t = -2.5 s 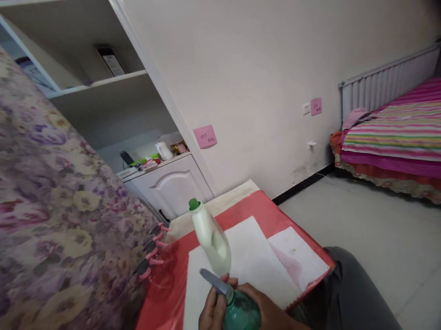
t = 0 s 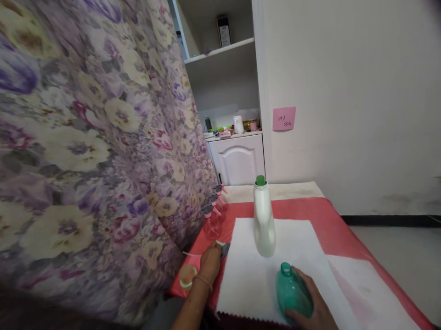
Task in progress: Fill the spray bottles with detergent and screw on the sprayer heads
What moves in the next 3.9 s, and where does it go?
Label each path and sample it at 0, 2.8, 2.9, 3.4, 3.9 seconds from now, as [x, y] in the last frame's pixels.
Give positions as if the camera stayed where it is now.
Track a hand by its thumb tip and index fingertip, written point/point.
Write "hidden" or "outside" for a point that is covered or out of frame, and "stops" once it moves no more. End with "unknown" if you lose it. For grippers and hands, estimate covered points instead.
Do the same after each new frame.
translucent green spray bottle: [294, 293] [247, 257] [248, 257] [250, 252] [252, 245]
pale green detergent jug: [264, 220] [308, 247] [310, 251] stops
left hand: [223, 245]/[224, 251] [245, 272]/[242, 245] [245, 271]/[242, 245] [248, 264]/[246, 240] [249, 256]/[247, 235]
right hand: [289, 303]/[293, 270] [314, 255]/[326, 274] [314, 259]/[326, 276] [311, 259]/[323, 279] [310, 259]/[320, 279]

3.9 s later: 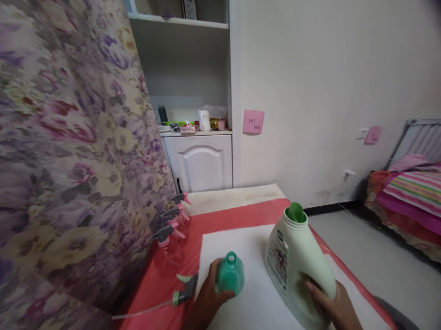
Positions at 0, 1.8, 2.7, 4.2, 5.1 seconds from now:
pale green detergent jug: [299, 270] hidden [304, 277] [307, 275] [310, 274]
left hand: [229, 294]/[222, 261] [236, 280]/[235, 250] [242, 288]/[239, 252] [241, 277]/[242, 253] [242, 277]/[242, 252]

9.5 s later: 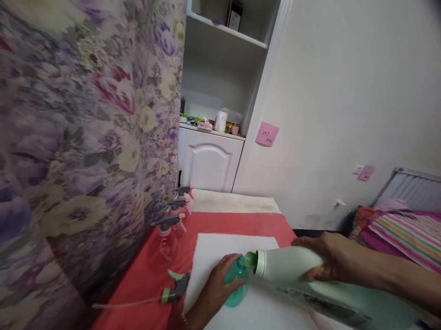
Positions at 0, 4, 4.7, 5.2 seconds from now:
left hand: [242, 282]/[243, 257] [241, 278]/[243, 257] [242, 272]/[243, 258] [242, 272]/[243, 258]

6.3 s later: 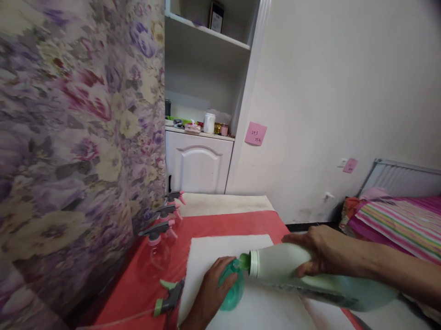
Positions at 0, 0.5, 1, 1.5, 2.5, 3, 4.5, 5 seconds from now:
left hand: [236, 273]/[237, 260] [236, 273]/[237, 260] [236, 273]/[238, 261] [236, 273]/[238, 260] [236, 274]/[237, 260] [234, 270]/[238, 259] [230, 267]/[238, 258] [230, 266]/[237, 258]

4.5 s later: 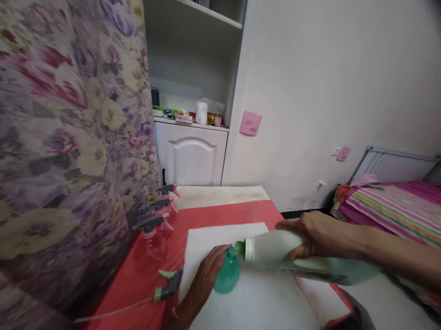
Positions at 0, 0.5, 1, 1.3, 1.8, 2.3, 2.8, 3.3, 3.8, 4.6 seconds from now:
right hand: [290, 262]/[280, 235] [290, 261]/[281, 236] [291, 261]/[281, 236] [290, 261]/[281, 237] [290, 261]/[281, 237] [289, 260]/[280, 236] [289, 260]/[280, 237] [288, 260]/[279, 235] [289, 261]/[281, 238] [296, 242]/[286, 221]

